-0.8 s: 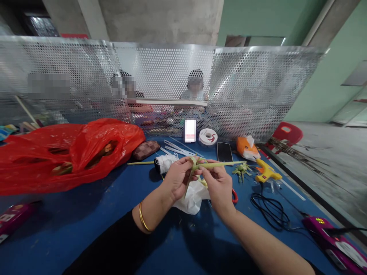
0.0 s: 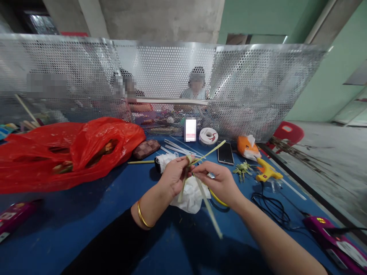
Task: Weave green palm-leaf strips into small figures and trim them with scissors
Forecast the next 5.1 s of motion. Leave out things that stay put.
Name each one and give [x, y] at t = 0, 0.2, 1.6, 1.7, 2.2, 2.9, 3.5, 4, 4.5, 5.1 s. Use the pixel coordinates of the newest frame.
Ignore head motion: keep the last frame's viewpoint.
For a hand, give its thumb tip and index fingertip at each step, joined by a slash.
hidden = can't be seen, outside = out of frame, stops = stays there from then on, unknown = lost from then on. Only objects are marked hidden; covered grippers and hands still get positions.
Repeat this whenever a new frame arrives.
woven green palm-leaf strips: [190, 163] [189, 163] [195, 166] [196, 165] [197, 168] [194, 167] [196, 170] [196, 169] [192, 167] [193, 167]
left hand: [193, 159]/[193, 157] [196, 157]/[194, 158] [202, 161]/[199, 161] [201, 160]/[199, 162] [200, 165]/[200, 162] [199, 163]/[198, 160] [204, 168]/[203, 164] [202, 169]/[202, 164] [199, 164]/[199, 159] [199, 166]/[200, 160]
right hand: [198, 172]/[192, 174] [195, 176]/[189, 176] [201, 168]/[200, 171] [202, 167]/[201, 173] [201, 169]/[207, 162] [211, 172]/[204, 167] [206, 163]/[203, 164] [215, 167]/[218, 176] [223, 169]/[225, 175] [220, 169]/[222, 175]

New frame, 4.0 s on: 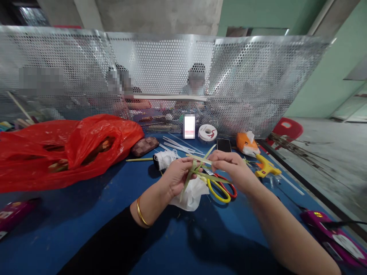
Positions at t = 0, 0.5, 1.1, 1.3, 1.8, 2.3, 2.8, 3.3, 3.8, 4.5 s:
woven green palm-leaf strips: [194, 166] [190, 164] [191, 164] [197, 167] [196, 169] [200, 166] [196, 160] [198, 164] [197, 168] [190, 191]
left hand: [200, 165]/[201, 161] [197, 161]/[197, 156] [197, 163]/[198, 157] [200, 167]/[202, 160] [206, 170]/[204, 162] [202, 166]/[206, 157] [194, 154]/[198, 151] [199, 159]/[201, 155] [199, 158]/[204, 162] [189, 183]/[195, 184]
right hand: [214, 164]/[216, 173] [222, 165]/[223, 171] [218, 166]/[220, 172] [213, 167]/[214, 176] [201, 168]/[199, 164] [205, 163]/[204, 158] [209, 157]/[208, 155] [205, 159]/[203, 160] [204, 168]/[204, 160] [193, 171]/[197, 180]

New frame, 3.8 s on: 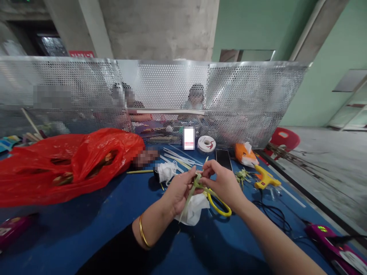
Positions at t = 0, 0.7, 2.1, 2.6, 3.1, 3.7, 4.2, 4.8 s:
woven green palm-leaf strips: [197, 180] [190, 203] [184, 190] [183, 189] [180, 190] [187, 193] [187, 192] [190, 203]
left hand: [198, 169]/[203, 173] [189, 195]/[195, 197] [188, 196]/[187, 186] [187, 190]/[187, 188] [186, 187]/[184, 188] [189, 191]/[190, 189] [187, 191]/[183, 188] [193, 196]/[194, 207]
right hand: [204, 179]/[203, 172] [193, 183]/[197, 192] [181, 208]/[188, 221] [181, 219]/[189, 229] [181, 220]/[190, 230] [193, 193]/[193, 198] [194, 197]/[194, 202] [194, 189]/[199, 198]

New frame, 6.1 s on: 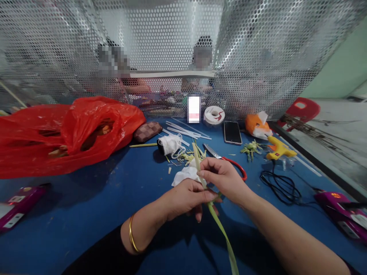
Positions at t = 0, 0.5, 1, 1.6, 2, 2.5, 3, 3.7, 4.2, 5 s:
woven green palm-leaf strips: [206, 192] [206, 190] [191, 164] [191, 165] [192, 167] [194, 168] [195, 169] [200, 176] [203, 181] [194, 166]
left hand: [219, 196]/[224, 206] [216, 187]/[218, 195] [200, 165]/[197, 172] [198, 162]/[191, 172] [196, 163]/[191, 171] [196, 163]/[197, 171] [200, 165]/[196, 172] [205, 169]/[205, 178] [210, 181]/[212, 189] [198, 165]/[198, 162]
right hand: [198, 173]/[202, 175] [207, 159]/[207, 162] [193, 174]/[201, 182] [200, 171]/[208, 182] [200, 170]/[197, 165] [203, 170]/[198, 171] [201, 172]/[199, 179] [200, 166]/[206, 174] [202, 164]/[209, 171] [193, 182]/[202, 191]

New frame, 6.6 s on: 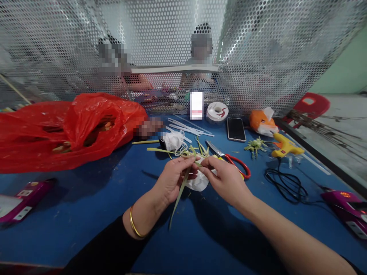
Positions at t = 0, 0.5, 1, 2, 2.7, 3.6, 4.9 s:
woven green palm-leaf strips: [195, 163] [196, 164] [195, 163] [201, 170] [203, 176] [205, 179] [195, 160]
left hand: [197, 158]/[199, 159] [202, 163]/[196, 167] [201, 165]/[195, 167] [208, 170]/[207, 174] [211, 181]/[209, 184] [213, 180]/[213, 186] [199, 163]/[198, 157]
right hand: [202, 167]/[203, 171] [205, 170]/[206, 178] [209, 171]/[209, 179] [202, 166]/[203, 166] [201, 167]/[208, 171] [201, 166]/[210, 171] [196, 173]/[205, 183]

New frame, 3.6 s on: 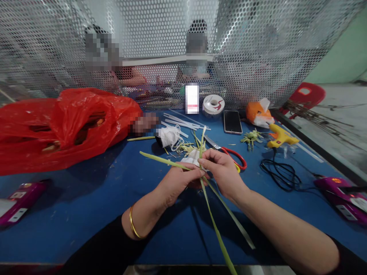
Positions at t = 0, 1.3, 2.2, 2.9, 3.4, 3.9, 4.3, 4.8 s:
woven green palm-leaf strips: [201, 172] [190, 154] [188, 151] [190, 158] [203, 177] [205, 180] [204, 182] [203, 168]
left hand: [209, 173]/[209, 178] [194, 156]/[193, 151] [190, 154]/[190, 148] [199, 156]/[191, 158] [209, 175]/[214, 182] [210, 182]/[215, 187] [213, 189]/[217, 195] [205, 171]/[213, 171]
right hand: [196, 159]/[205, 164] [192, 167]/[200, 177] [198, 164]/[198, 169] [198, 167]/[204, 177] [196, 165]/[195, 167] [194, 167]/[202, 167] [193, 170]/[199, 170] [209, 148]/[205, 149]

